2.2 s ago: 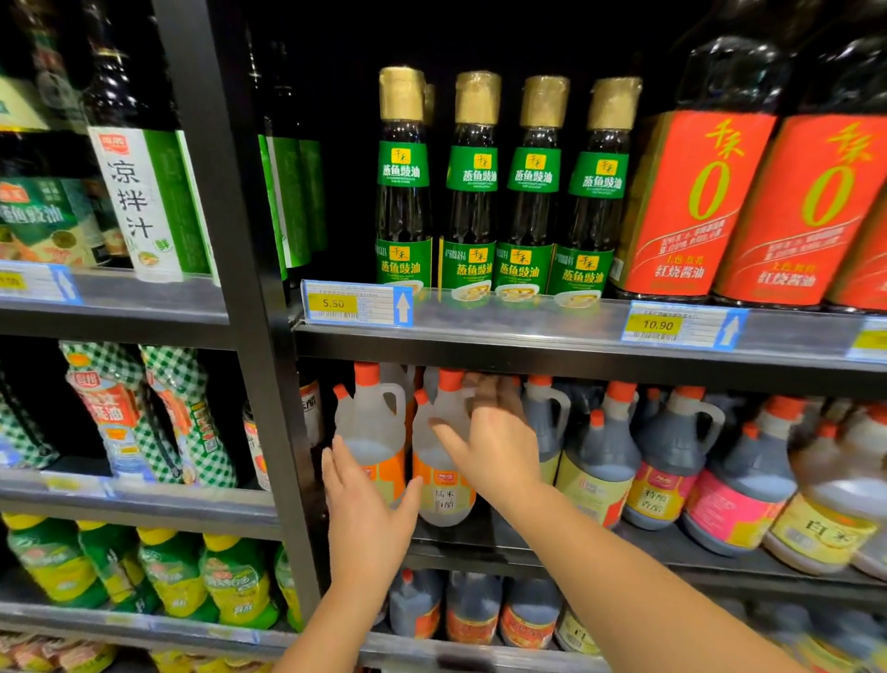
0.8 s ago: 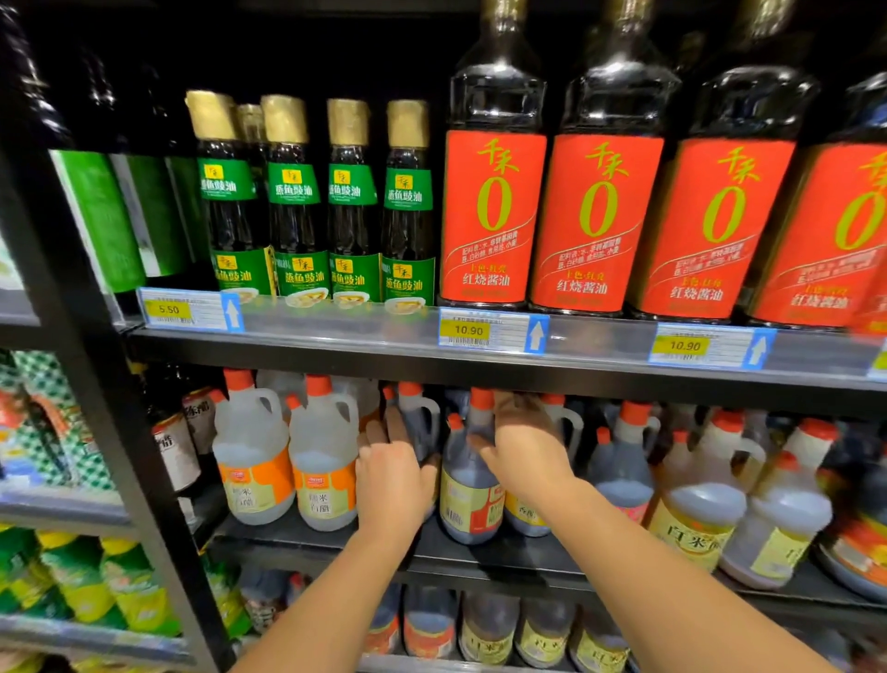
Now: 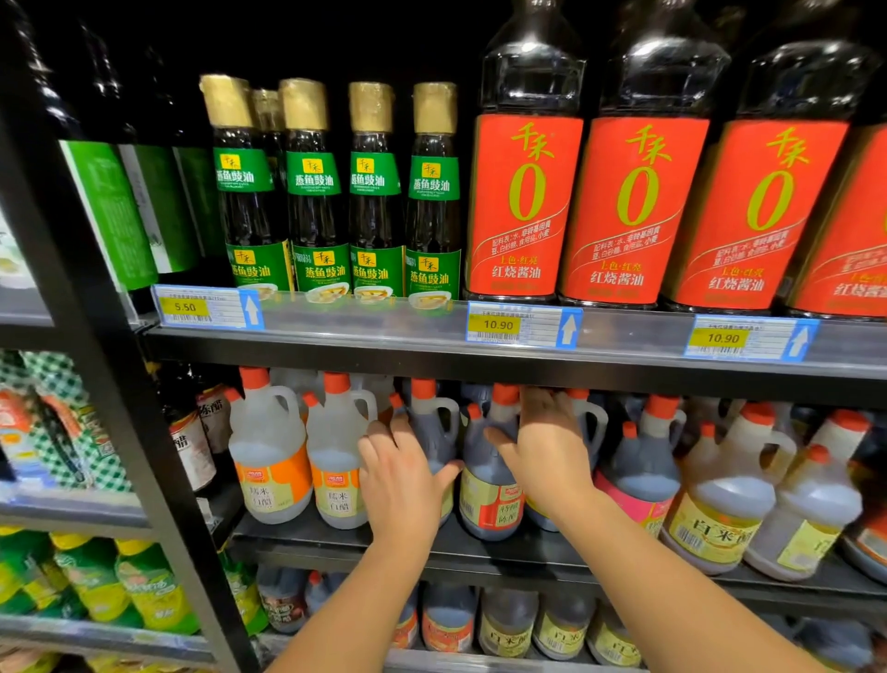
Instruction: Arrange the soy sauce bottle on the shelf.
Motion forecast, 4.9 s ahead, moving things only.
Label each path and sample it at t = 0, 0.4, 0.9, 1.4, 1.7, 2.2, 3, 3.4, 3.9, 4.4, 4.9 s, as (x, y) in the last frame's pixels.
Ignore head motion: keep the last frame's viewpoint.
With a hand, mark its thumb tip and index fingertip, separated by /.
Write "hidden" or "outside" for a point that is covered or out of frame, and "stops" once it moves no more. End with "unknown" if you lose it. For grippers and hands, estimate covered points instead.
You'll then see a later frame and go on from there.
left hand: (457, 459)/(405, 449) (458, 466)/(407, 455) (573, 504)/(532, 448) (579, 472)/(557, 444) (577, 476)/(553, 451) (594, 476)/(554, 448) (605, 485)/(573, 473) (602, 497)/(566, 474) (685, 528)/(659, 474) (788, 521)/(746, 450) (755, 535)/(747, 482)
right hand: (486, 418)/(520, 382) (485, 414)/(521, 372) (631, 442)/(665, 434) (655, 445)/(679, 449) (656, 444)/(664, 445) (651, 444)/(658, 449) (657, 452)/(653, 449) (655, 459)/(655, 463) (747, 459)/(755, 431) (854, 488)/outside (819, 493)/(883, 489)

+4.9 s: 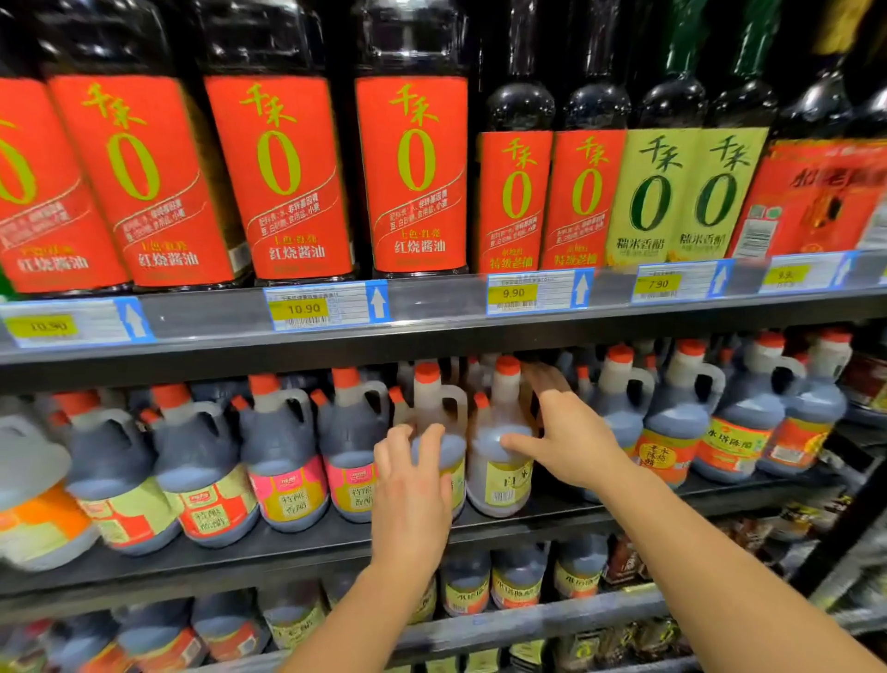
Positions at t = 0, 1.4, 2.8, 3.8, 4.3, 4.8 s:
left hand: (446, 485)/(437, 437) (457, 496)/(451, 448) outside outside outside outside
right hand: (501, 434)/(543, 422) (490, 434)/(533, 404) outside outside outside outside

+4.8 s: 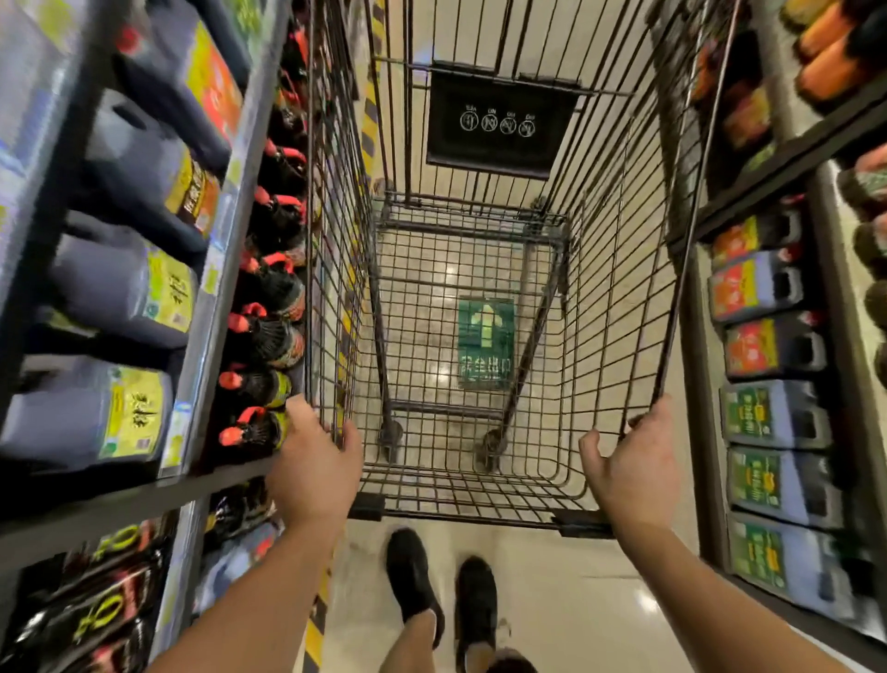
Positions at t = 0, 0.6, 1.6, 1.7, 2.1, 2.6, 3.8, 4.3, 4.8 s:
wire shopping cart: (468, 298) (474, 231) hidden hidden hidden hidden hidden hidden hidden
left hand: (343, 421)/(309, 415) (354, 351)/(318, 349) unknown
right hand: (588, 431)/(654, 395) (587, 363)/(650, 326) outside unknown

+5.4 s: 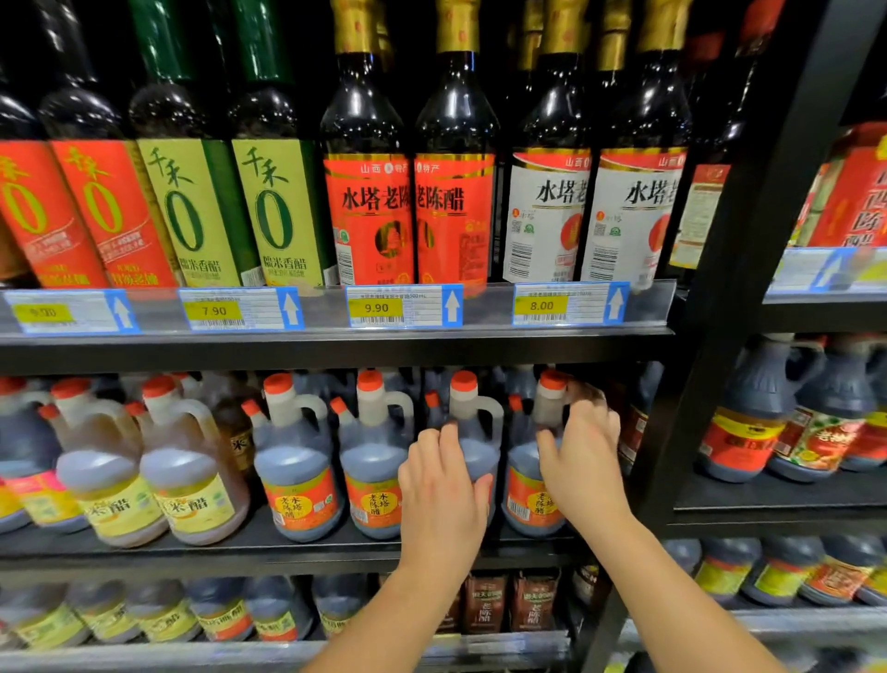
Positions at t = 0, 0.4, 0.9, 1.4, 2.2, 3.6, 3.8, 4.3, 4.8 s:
left hand: (488, 486)/(452, 437) (493, 483)/(451, 437) (488, 489)/(451, 442) (557, 573)/(542, 526) outside outside outside outside outside
right hand: (548, 426)/(562, 418) (551, 426)/(561, 416) (549, 431)/(558, 424) (567, 467)/(583, 419) outside outside outside outside outside

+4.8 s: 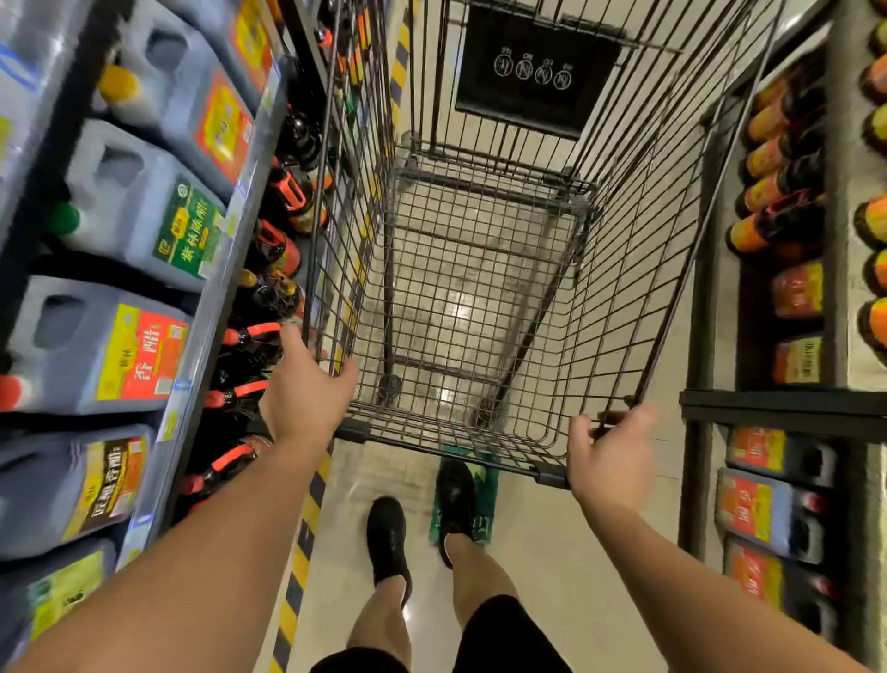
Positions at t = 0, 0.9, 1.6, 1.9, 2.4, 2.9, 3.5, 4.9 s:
left hand: (351, 356)/(299, 336) outside unknown
right hand: (587, 415)/(613, 420) (159, 381)/(198, 282) unknown

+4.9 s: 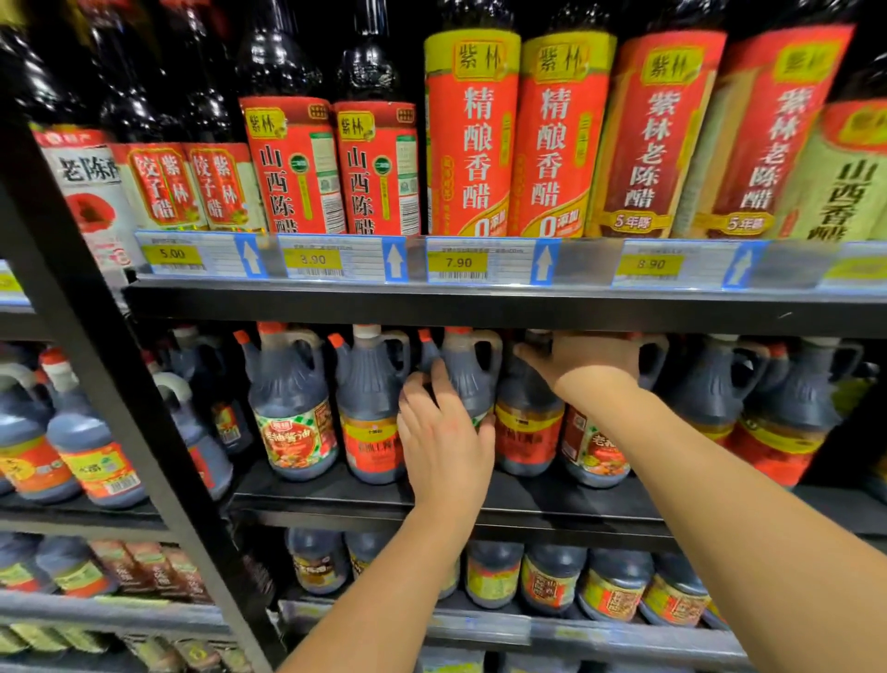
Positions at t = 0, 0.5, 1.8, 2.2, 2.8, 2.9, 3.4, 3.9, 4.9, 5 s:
red-capped soy sauce jug with picture label: (601, 419) (601, 419) (601, 419) (620, 407) (614, 404) (614, 403) (615, 406) (618, 405) (624, 414) (625, 414)
white-capped soy sauce jug with red and yellow label: (707, 402) (707, 402) (707, 402) (707, 402) (692, 414) (693, 413) (697, 418) (705, 424) (721, 424) (721, 424)
left hand: (488, 427)/(433, 367) (487, 421)/(430, 367) (497, 429)/(445, 397) (625, 444)/(584, 392) (652, 444)/(587, 382) (659, 441)/(588, 379) (647, 429)/(589, 376) (649, 431)/(592, 377) (567, 437)/(522, 394) (565, 439)/(520, 391)
right hand: (513, 337)/(543, 322) (521, 344)/(550, 328) (605, 382)/(658, 395) (666, 356)/(719, 358) (692, 370)/(731, 339) (688, 368)/(723, 346) (686, 358)/(715, 353) (704, 369)/(713, 335) (639, 386)/(682, 382) (621, 365)/(660, 373)

